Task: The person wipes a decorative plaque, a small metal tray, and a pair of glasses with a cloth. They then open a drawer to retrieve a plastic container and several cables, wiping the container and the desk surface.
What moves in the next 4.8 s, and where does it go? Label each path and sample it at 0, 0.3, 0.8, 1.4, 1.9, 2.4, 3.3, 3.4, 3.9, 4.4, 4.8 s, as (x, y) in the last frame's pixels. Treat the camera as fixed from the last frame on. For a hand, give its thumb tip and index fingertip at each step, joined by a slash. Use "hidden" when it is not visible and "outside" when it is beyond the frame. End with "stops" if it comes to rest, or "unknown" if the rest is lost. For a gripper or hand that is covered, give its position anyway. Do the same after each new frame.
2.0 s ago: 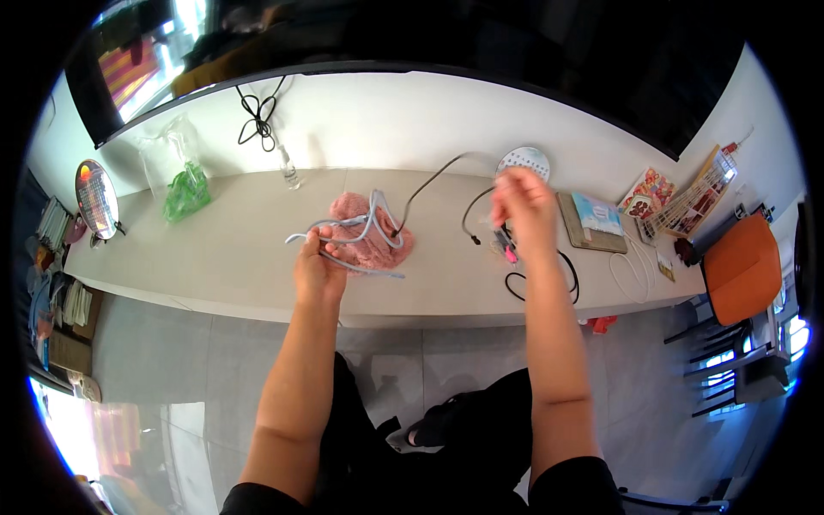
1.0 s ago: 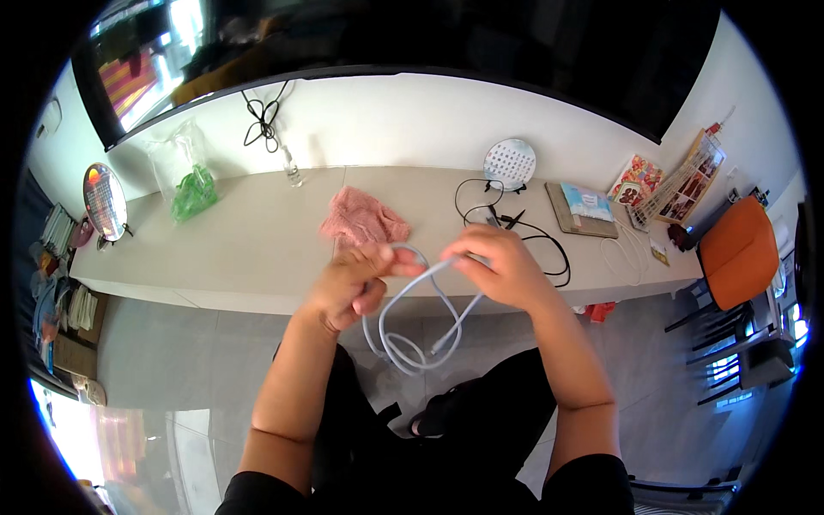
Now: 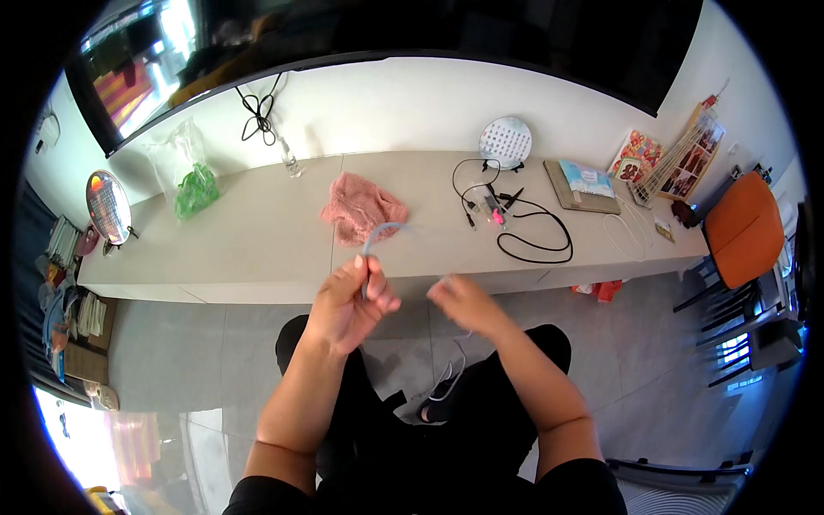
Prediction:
light blue cable: (386, 229) (418, 310) (416, 298) (414, 299) (370, 256) (393, 286) (413, 306) (416, 302) (432, 310) (432, 323) (432, 297)
left hand: (363, 256)/(382, 273) (413, 298)/(419, 310) (411, 302)/(416, 302) (410, 299)/(418, 309) (357, 250)/(381, 251) (351, 267)/(395, 279) (378, 275)/(413, 298) (382, 274)/(410, 294) (427, 294)/(428, 308) (420, 296)/(429, 318) (408, 273)/(425, 293)
right hand: (437, 289)/(442, 298) (428, 308)/(437, 310) (412, 331)/(425, 326) (417, 332)/(427, 335) (392, 349)/(403, 355) (428, 305)/(428, 309) (440, 304)/(427, 290) (442, 306)/(430, 289) (483, 297)/(474, 286) (508, 284)/(500, 272) (434, 320)/(437, 305)

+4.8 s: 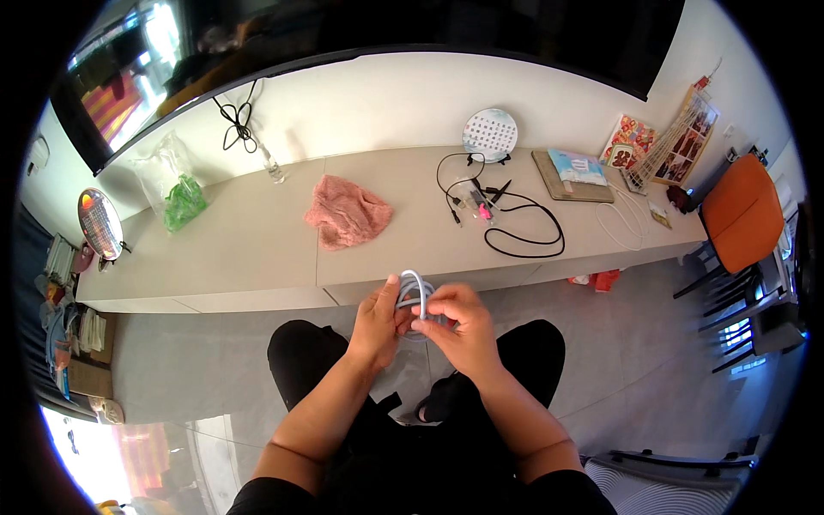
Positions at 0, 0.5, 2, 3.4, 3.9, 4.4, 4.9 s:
light blue cable: (415, 299) (408, 311) (397, 337) (410, 330) (410, 283) (415, 238) (421, 228)
left hand: (390, 275)/(409, 295) (382, 283)/(402, 300) (390, 308)/(399, 309) (389, 304)/(411, 310) (392, 259)/(398, 272) (405, 240)/(394, 231) (412, 241)/(401, 230)
right hand: (418, 323)/(420, 308) (412, 315)/(416, 304) (475, 319)/(472, 319) (432, 329)/(414, 318) (437, 291)/(425, 284) (444, 258)/(447, 243) (532, 212)/(536, 207)

